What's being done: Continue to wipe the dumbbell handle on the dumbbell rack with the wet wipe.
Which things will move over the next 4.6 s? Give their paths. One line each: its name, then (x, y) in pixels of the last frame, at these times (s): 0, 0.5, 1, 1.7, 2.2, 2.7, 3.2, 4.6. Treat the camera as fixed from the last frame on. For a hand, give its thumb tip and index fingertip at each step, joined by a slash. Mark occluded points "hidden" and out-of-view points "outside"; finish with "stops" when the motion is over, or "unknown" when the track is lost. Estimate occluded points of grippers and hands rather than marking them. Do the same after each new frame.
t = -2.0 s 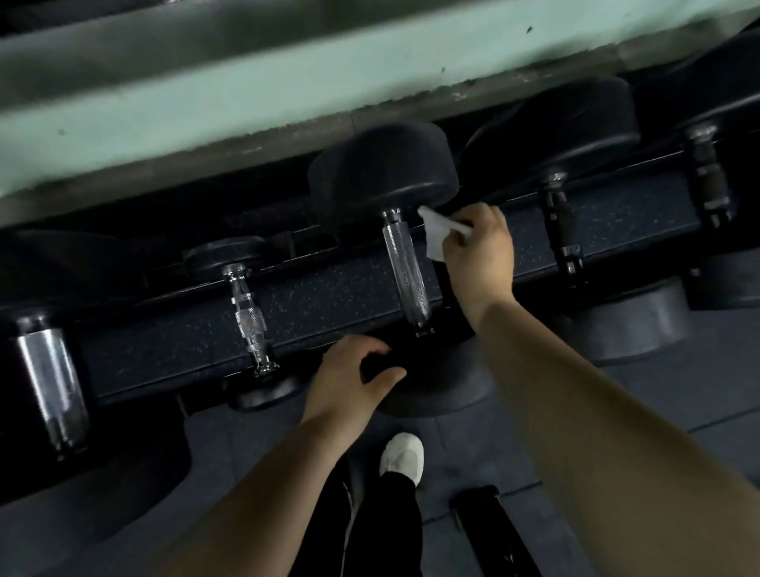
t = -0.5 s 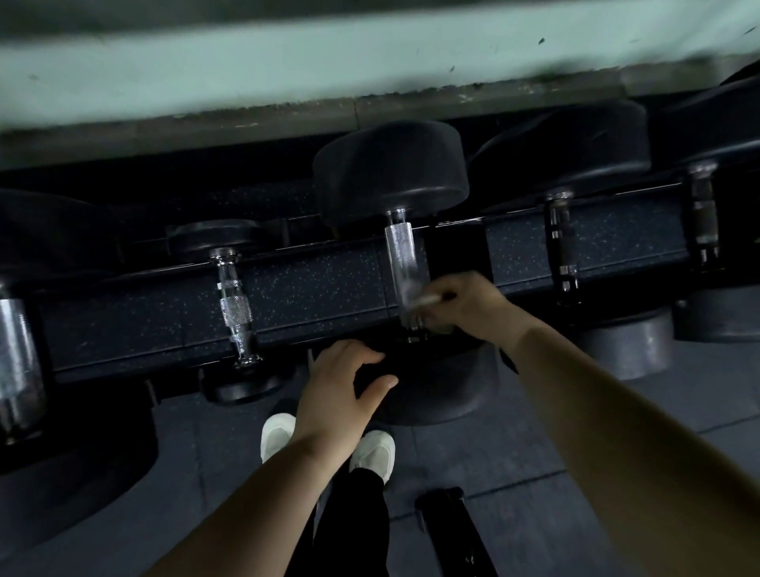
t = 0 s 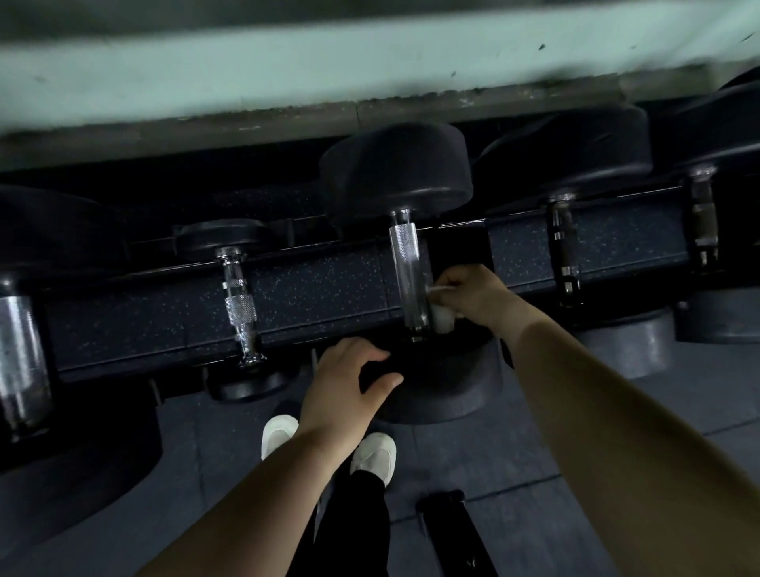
white wet wipe: (441, 307) (442, 308) (381, 324) (376, 271) (411, 290) (416, 297) (379, 265) (349, 321)
left hand: (397, 367)/(390, 351) (397, 365)/(391, 347) (366, 315)/(371, 299) (370, 267)/(373, 253) (415, 301)/(421, 291) (419, 310)/(426, 301) (373, 260)/(382, 245) (342, 309)/(345, 310)
right hand: (426, 288)/(426, 290) (436, 290)/(429, 303) (389, 304)/(378, 299) (442, 319)/(439, 332) (448, 320)/(439, 338) (448, 320)/(440, 338) (449, 321)/(444, 338) (444, 325)/(442, 317)

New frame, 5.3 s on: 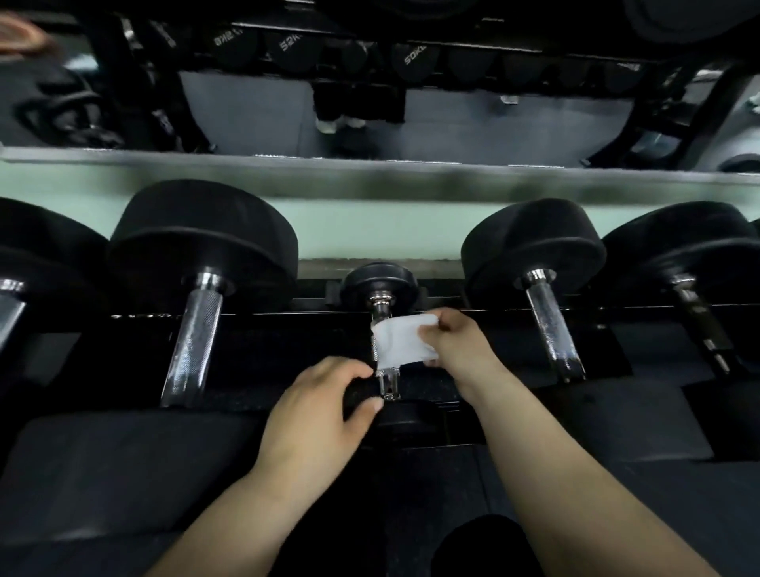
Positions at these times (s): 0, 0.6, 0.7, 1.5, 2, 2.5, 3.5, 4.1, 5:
white wet wipe: (404, 340) (379, 345) (374, 339) (410, 306) (403, 305) (380, 339) (410, 363) (406, 350) (365, 329)
left hand: (383, 379)/(380, 346) (409, 421)/(396, 391) (400, 417)/(390, 386) (403, 420)/(390, 392) (408, 426)/(394, 391) (393, 419)/(387, 392) (402, 428)/(395, 395) (395, 386)/(393, 355) (367, 320)/(375, 321)
right hand: (419, 329)/(411, 323) (368, 365)/(381, 330) (374, 350)/(381, 323) (407, 299)/(403, 306) (414, 303)/(399, 300) (392, 334)/(371, 330) (399, 346)/(407, 359) (410, 336)/(410, 327) (410, 358)/(395, 356)

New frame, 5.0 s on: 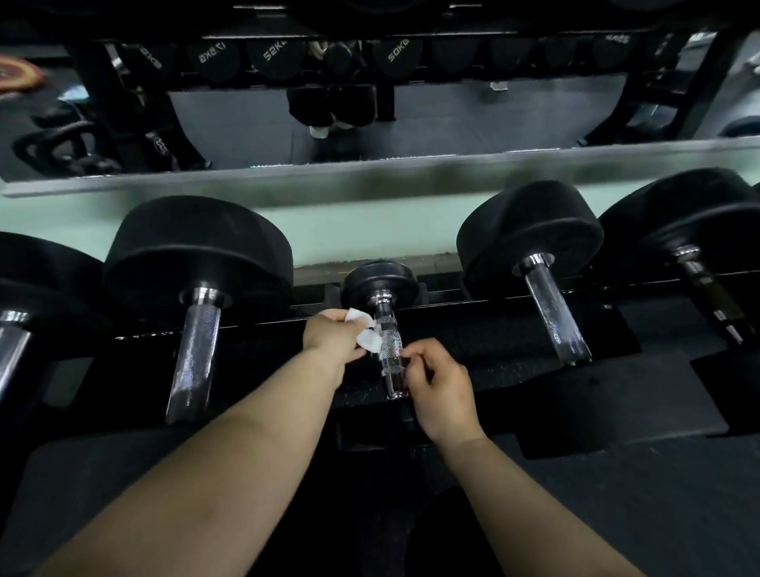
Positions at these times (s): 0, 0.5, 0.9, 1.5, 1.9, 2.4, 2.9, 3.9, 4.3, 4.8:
white wet wipe: (365, 330) (357, 334) (376, 353) (379, 359) (375, 365) (370, 346) (292, 340) (148, 365) (160, 370) (156, 363)
left hand: (366, 321)/(374, 321) (359, 331)/(365, 333) (370, 352)/(378, 345) (376, 369)/(384, 360) (374, 371)/(379, 361) (347, 347)/(361, 334) (174, 417)/(198, 386) (110, 427)/(131, 421) (111, 426)/(134, 423) (107, 430)/(137, 422)
right hand: (411, 355)/(397, 354) (416, 356)/(405, 358) (420, 357)/(409, 360) (415, 360)/(405, 372) (420, 362)/(403, 370) (382, 342)/(388, 311) (305, 328)/(291, 328) (156, 377)/(185, 380) (171, 366)/(175, 371) (178, 371)/(182, 373)

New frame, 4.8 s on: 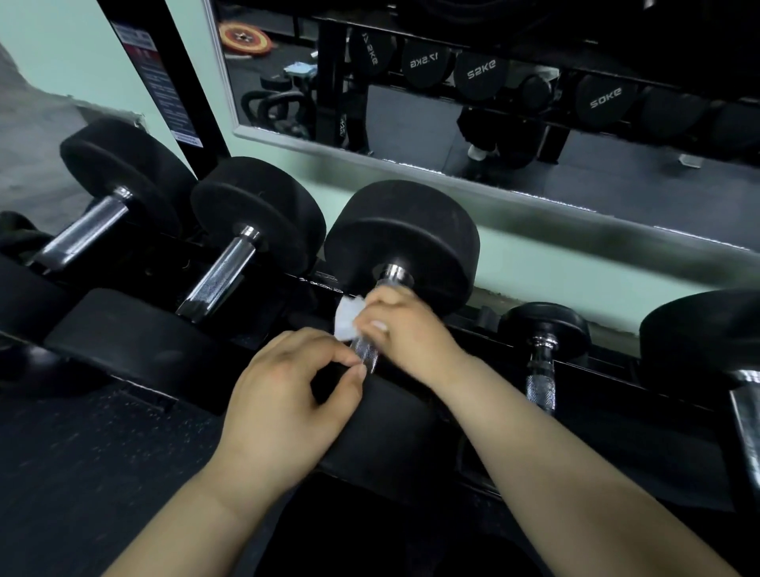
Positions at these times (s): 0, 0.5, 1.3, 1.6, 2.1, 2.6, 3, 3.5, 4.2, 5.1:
white wet wipe: (350, 318) (375, 336) (394, 302) (420, 339) (577, 161) hidden outside (325, 278) (368, 354) (346, 328)
left hand: (364, 366)/(363, 367) (352, 371)/(346, 359) (352, 375)/(350, 357) (351, 362)/(350, 352) (392, 181)/(369, 180) unknown
right hand: (365, 333)/(364, 335) (378, 350)/(372, 345) (388, 307)/(385, 303) (405, 331)/(404, 331) (555, 199)/(545, 148) unknown

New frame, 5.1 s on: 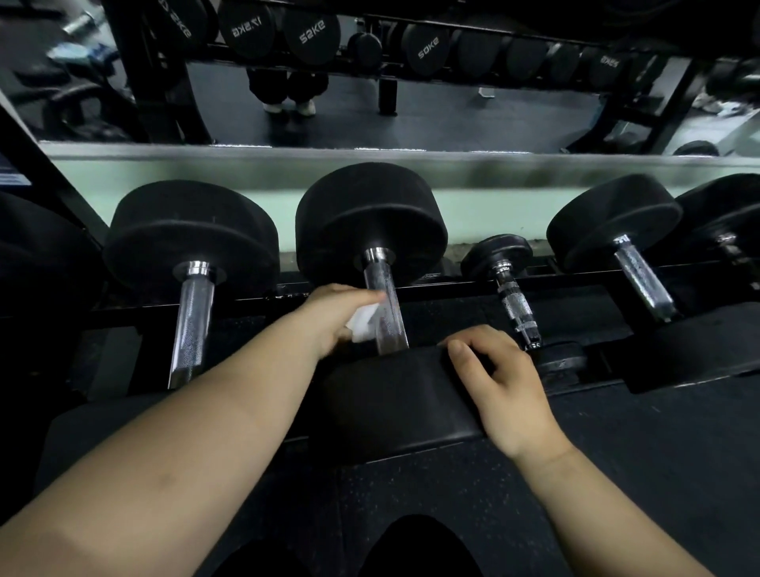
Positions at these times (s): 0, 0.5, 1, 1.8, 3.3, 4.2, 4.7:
white wet wipe: (365, 321) (357, 334) (360, 328) (369, 341) (169, 299) (166, 323) (175, 283)
left hand: (386, 297)/(381, 300) (368, 317)/(383, 321) (354, 324)/(358, 292) (354, 347)/(379, 328) (117, 397)/(133, 373) stops
right hand: (445, 347)/(436, 360) (450, 347)/(437, 356) (461, 345)/(429, 347) (455, 343)/(430, 345) (182, 307)/(166, 307) (170, 332)/(155, 333) (179, 290)/(170, 290)

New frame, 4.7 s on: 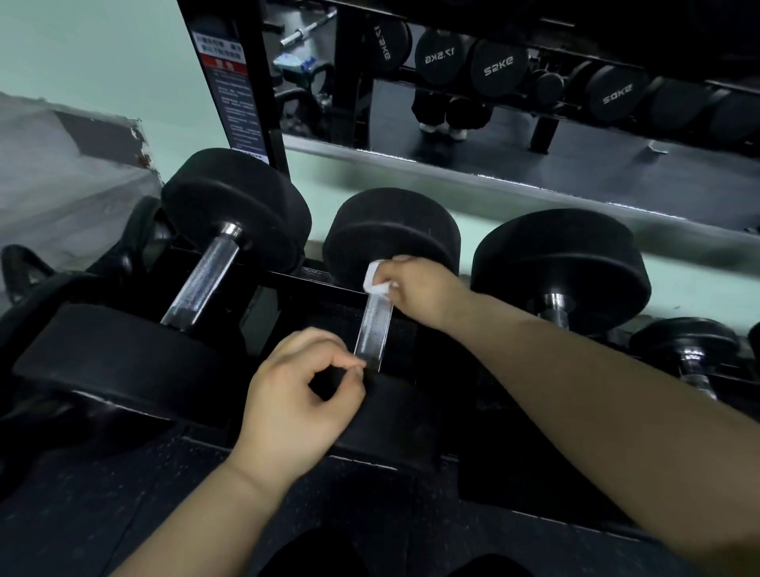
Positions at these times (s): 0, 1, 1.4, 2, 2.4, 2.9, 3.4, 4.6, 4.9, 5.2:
white wet wipe: (376, 277) (402, 312) (399, 349) (306, 306) (345, 294) (367, 340) (342, 327) (351, 329) (340, 305) (313, 196)
left hand: (361, 366)/(368, 353) (362, 365)/(369, 353) (360, 366)/(369, 353) (312, 289)/(302, 292) (347, 281)/(349, 273) (352, 347)/(366, 343) (352, 317)/(356, 312) (350, 340)/(376, 323) (322, 308)/(344, 288) (282, 172)/(280, 127)
right hand: (381, 286)/(368, 282) (398, 308)/(385, 306) (398, 342)/(386, 339) (398, 332)/(380, 336) (404, 329)/(397, 363) (403, 347)/(395, 372) (400, 344)/(394, 374) (401, 346)/(397, 376) (394, 338)/(394, 370) (410, 188)/(364, 194)

